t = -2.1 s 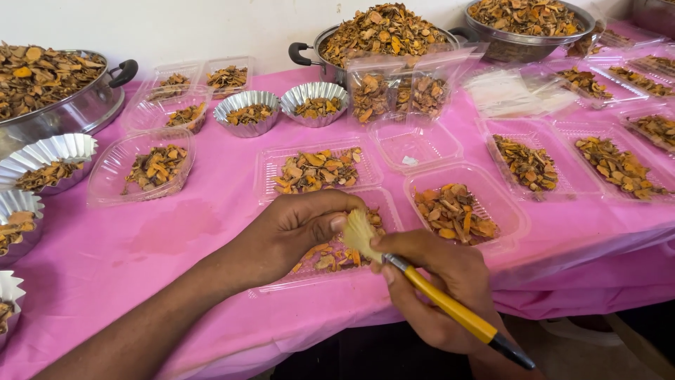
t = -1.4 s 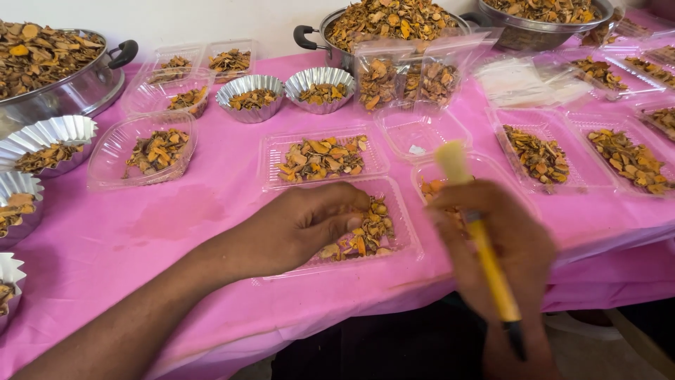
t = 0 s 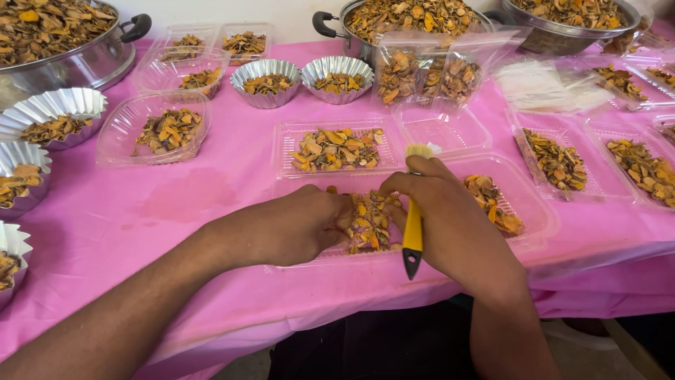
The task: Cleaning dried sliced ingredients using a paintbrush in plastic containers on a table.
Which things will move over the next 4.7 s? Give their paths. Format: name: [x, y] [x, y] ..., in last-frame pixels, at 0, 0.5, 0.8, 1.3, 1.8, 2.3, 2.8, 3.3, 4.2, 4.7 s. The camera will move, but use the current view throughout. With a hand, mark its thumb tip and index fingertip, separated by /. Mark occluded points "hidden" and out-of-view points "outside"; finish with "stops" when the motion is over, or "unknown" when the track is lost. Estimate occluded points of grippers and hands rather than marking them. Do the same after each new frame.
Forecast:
yellow-handled paintbrush: [413, 215] [441, 235] [448, 238] [471, 242] [474, 251] [457, 259] [436, 233] [451, 230] [518, 237] [516, 227]
dried yellow slice: hidden [373, 214] [380, 213] [375, 202] [371, 186] [369, 180] [381, 194] [368, 180] [373, 170] [455, 175]
left hand: [341, 236]/[328, 239] [375, 202]/[359, 212] [376, 210]/[368, 219] [372, 203]/[355, 216] [365, 189]/[360, 201] [367, 185]/[354, 199] [377, 202]/[374, 210] [360, 192]/[345, 213] [364, 185]/[353, 207] [435, 184]/[437, 205]
right hand: [391, 209]/[387, 206] [377, 218]/[381, 208] [385, 221]/[390, 218] [430, 194]/[431, 176] [442, 212]/[425, 196] [409, 219]/[398, 222] [389, 202]/[387, 190] [418, 188]/[412, 170] [494, 190]/[471, 183] [474, 177]/[459, 182]

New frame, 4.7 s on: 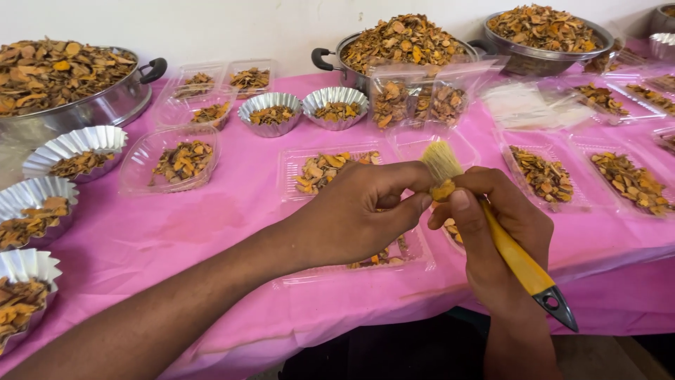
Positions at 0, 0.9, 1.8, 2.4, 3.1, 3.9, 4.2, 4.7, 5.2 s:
yellow-handled paintbrush: [498, 234] [538, 229] [472, 256] [465, 263] [471, 268] [441, 238] [460, 246] [468, 264] [482, 244]
small dried orange slice: hidden hidden [372, 207] [377, 201] [375, 192] [392, 213] [388, 203] hidden hidden
left hand: [425, 199]/[427, 217] [320, 235]/[323, 238] [367, 211]/[349, 218] [378, 203]/[360, 212] [375, 194]/[363, 209] [392, 215]/[387, 224] [385, 208]/[370, 219] [379, 206]/[369, 216] [397, 235]/[387, 240]
right hand: [458, 192]/[446, 196] [500, 184]/[484, 196] [432, 222]/[447, 206] [423, 232]/[425, 224] [428, 229]/[426, 226] [402, 213]/[405, 217] [437, 218]/[438, 196] [443, 223]/[434, 210] [433, 213]/[441, 211]

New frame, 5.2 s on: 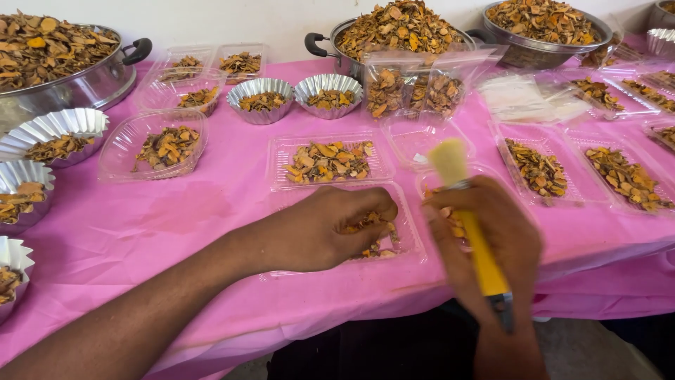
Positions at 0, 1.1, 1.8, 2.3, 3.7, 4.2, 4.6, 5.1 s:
yellow-handled paintbrush: [477, 239] [484, 256] [439, 244] [442, 261] [494, 244] [447, 253] [428, 245] [420, 233]
narrow dried orange slice: hidden [383, 192] [392, 213] hidden hidden hidden hidden hidden
small dried yellow slice: hidden hidden hidden hidden hidden [364, 202] [368, 174] [387, 213]
left hand: [389, 228]/[380, 233] [376, 191]/[345, 205] [384, 209]/[360, 227] [377, 189]/[351, 209] [369, 216]/[352, 229] [370, 206]/[353, 206] [371, 180]/[350, 192] [388, 205]/[391, 210]
right hand: [428, 206]/[436, 204] [441, 226]/[452, 204] [402, 220]/[401, 212] [412, 233]/[418, 210] [444, 213]/[444, 204] [421, 224]/[430, 199] [397, 224]/[413, 206] [387, 217]/[390, 211]

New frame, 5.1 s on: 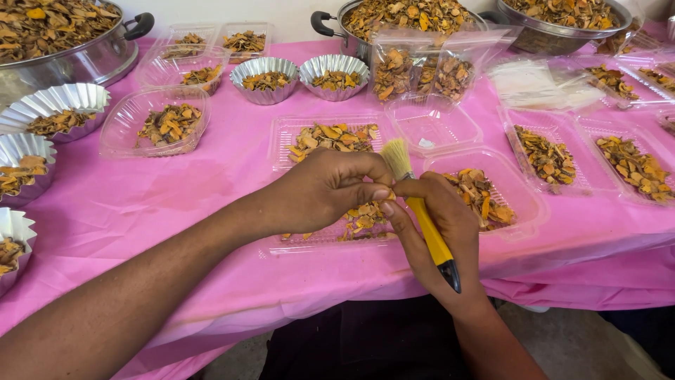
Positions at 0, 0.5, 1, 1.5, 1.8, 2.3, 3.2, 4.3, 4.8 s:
yellow-handled paintbrush: [422, 216] [415, 222] [451, 236] [444, 247] [447, 244] [428, 226] [443, 242] [441, 222] [437, 223]
small dried yellow slice: [388, 196] [384, 197] [381, 167] [380, 165] [380, 167] [399, 197] hidden hidden hidden
left hand: [390, 188]/[392, 194] [384, 193]/[382, 210] [381, 172]/[357, 179] [377, 170]/[360, 177] [375, 173]/[358, 180] [389, 191]/[385, 204] [376, 183]/[361, 184] [371, 176]/[372, 177] [358, 195]/[363, 193]
right hand: [388, 200]/[392, 194] [390, 201]/[385, 190] [422, 210]/[436, 194] [411, 221]/[421, 207] [416, 214]/[423, 206] [395, 203]/[395, 197] [401, 218]/[394, 208] [417, 206]/[415, 178] [414, 209]/[412, 182]

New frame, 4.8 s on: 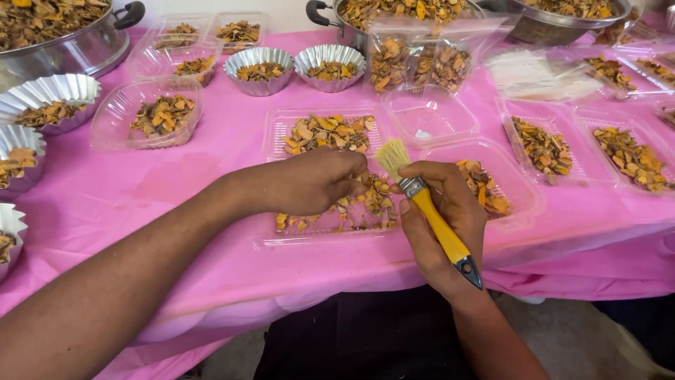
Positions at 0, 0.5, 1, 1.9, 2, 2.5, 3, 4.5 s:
yellow-handled paintbrush: [431, 214] [423, 208] [420, 218] [421, 236] [425, 223] [415, 235] [433, 210] [418, 227]
round dried yellow slice: hidden hidden [375, 198] [358, 159] [357, 163] [358, 167] [371, 166] hidden
left hand: [353, 187]/[359, 185] [360, 192]/[377, 176] [373, 193]/[374, 203] [351, 159]/[351, 167] [351, 165]/[352, 173] [358, 169]/[353, 176] [366, 164]/[365, 175] [366, 155]/[362, 165]
right hand: [409, 200]/[407, 174] [399, 195]/[388, 178] [390, 199]/[387, 201] [388, 216]/[381, 194] [399, 209]/[399, 180] [393, 222]/[385, 202] [394, 195]/[410, 165] [393, 210]/[392, 189]

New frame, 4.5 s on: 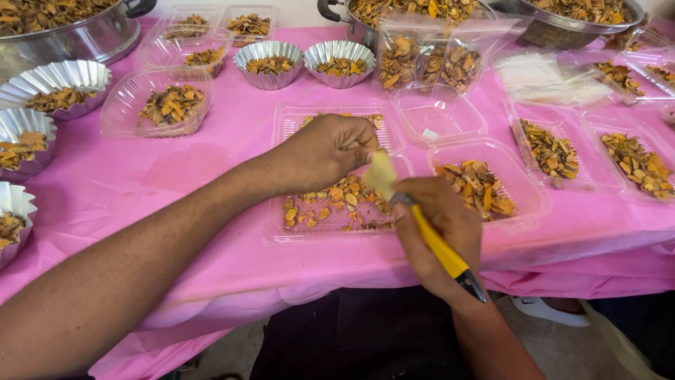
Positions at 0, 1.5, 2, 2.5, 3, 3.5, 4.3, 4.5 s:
dried golden slice: hidden hidden hidden [362, 181] [366, 192] [379, 200] [362, 171] [362, 169]
left hand: [374, 154]/[369, 164] [302, 176]/[340, 177] [327, 173]/[327, 176] [352, 202]/[352, 194] [374, 211]/[391, 178] [374, 202]/[368, 204] [357, 177]/[349, 182] [356, 174]/[342, 179]
right hand: [399, 209]/[399, 188] [406, 205]/[404, 184] [402, 203]/[398, 184] [394, 199]/[374, 186] [379, 203]/[374, 188] [389, 197]/[387, 198] [402, 215]/[427, 188] [398, 218]/[407, 195]

